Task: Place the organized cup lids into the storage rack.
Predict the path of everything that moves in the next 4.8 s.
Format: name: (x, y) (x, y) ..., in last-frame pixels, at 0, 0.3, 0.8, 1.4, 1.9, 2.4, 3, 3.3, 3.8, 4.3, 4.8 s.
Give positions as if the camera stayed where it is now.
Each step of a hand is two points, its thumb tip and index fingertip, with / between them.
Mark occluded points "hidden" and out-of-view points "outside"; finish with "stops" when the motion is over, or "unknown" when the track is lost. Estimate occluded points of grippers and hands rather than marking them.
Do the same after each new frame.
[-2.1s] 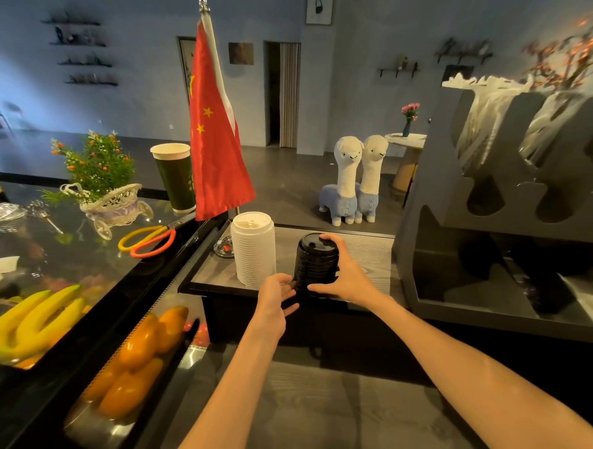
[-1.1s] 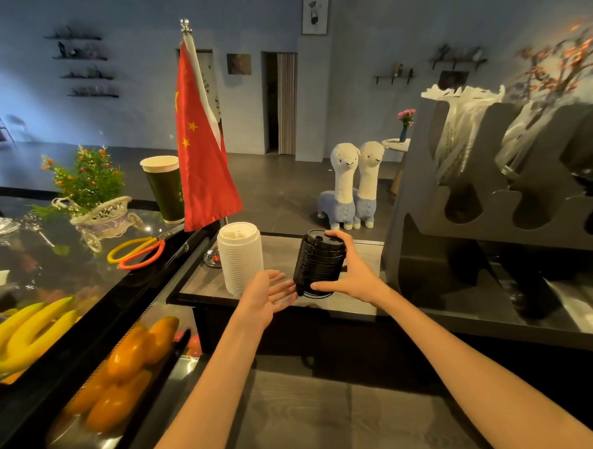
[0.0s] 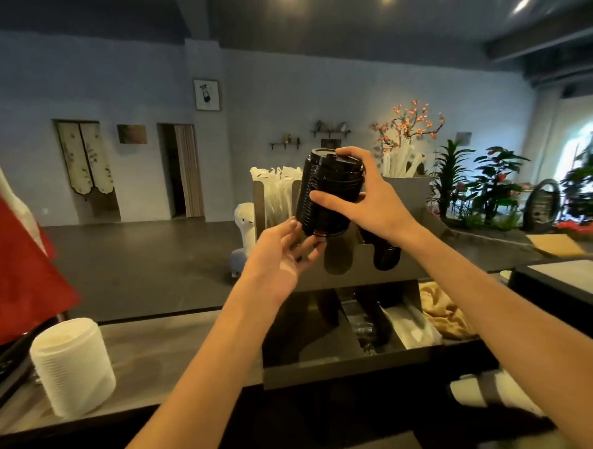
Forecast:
stack of black cup lids: (330, 193) (361, 192) (352, 203) (343, 218) (347, 212) (347, 213) (346, 209) (345, 213) (338, 227) (336, 239) (335, 250)
left hand: (301, 228)/(306, 220) (330, 227)/(332, 219) (326, 247)/(326, 238) (321, 246)/(324, 243) (320, 236)/(336, 233) (319, 244)/(332, 243) (314, 252)/(323, 247) (321, 252)/(326, 246) (329, 267)/(323, 262) (336, 280)/(319, 278) (325, 277)/(312, 272)
right hand: (316, 196)/(337, 153) (346, 193)/(365, 157) (334, 208)/(351, 172) (330, 200)/(339, 185) (331, 187)/(335, 178) (330, 193)/(321, 179) (335, 192)/(322, 176) (331, 196)/(324, 180) (327, 213)/(320, 191) (324, 228)/(317, 204) (325, 246)/(318, 220)

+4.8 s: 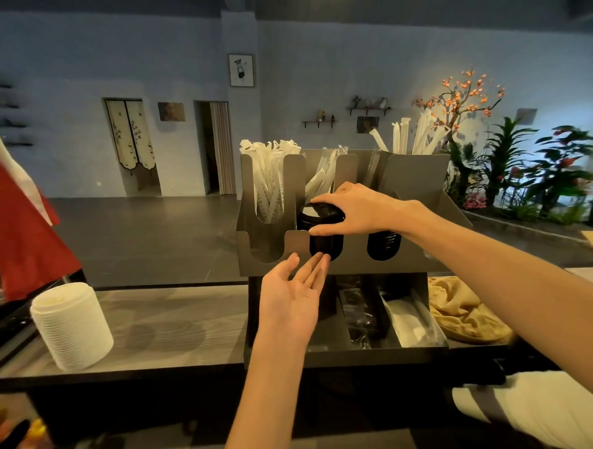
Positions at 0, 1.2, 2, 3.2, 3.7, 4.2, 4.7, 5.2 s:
stack of white cup lids: (72, 326) (72, 326) (81, 271) (267, 184) (265, 220) (263, 221) (264, 220) (269, 224)
left hand: (304, 262)/(296, 255) (13, 349)/(24, 350) (53, 285)/(66, 267) (269, 211)/(250, 172) (251, 222)/(243, 194) (255, 207)/(248, 181) (262, 205)/(255, 186) (306, 200)/(305, 182)
right hand: (312, 228)/(312, 199) (48, 337)/(70, 284) (58, 295)/(92, 242) (262, 197)/(282, 140) (263, 235)/(274, 184) (280, 198)/(292, 178) (275, 200)/(287, 182) (333, 209)/(334, 197)

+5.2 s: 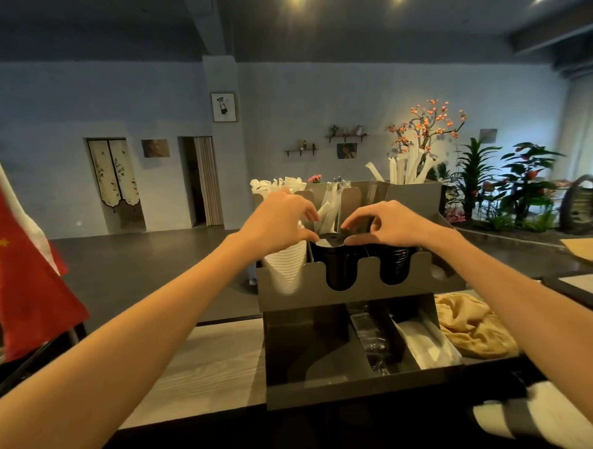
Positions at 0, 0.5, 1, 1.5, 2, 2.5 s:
left hand: (322, 234)/(318, 216) (344, 256)/(325, 237) (341, 254)/(335, 233) (339, 253)/(336, 230) (380, 238)/(373, 213) (393, 255)/(382, 228)
right hand: (347, 240)/(345, 228) (345, 247)/(347, 237) (344, 244)/(346, 239) (350, 244)/(348, 239) (417, 225)/(408, 219) (403, 248)/(398, 239)

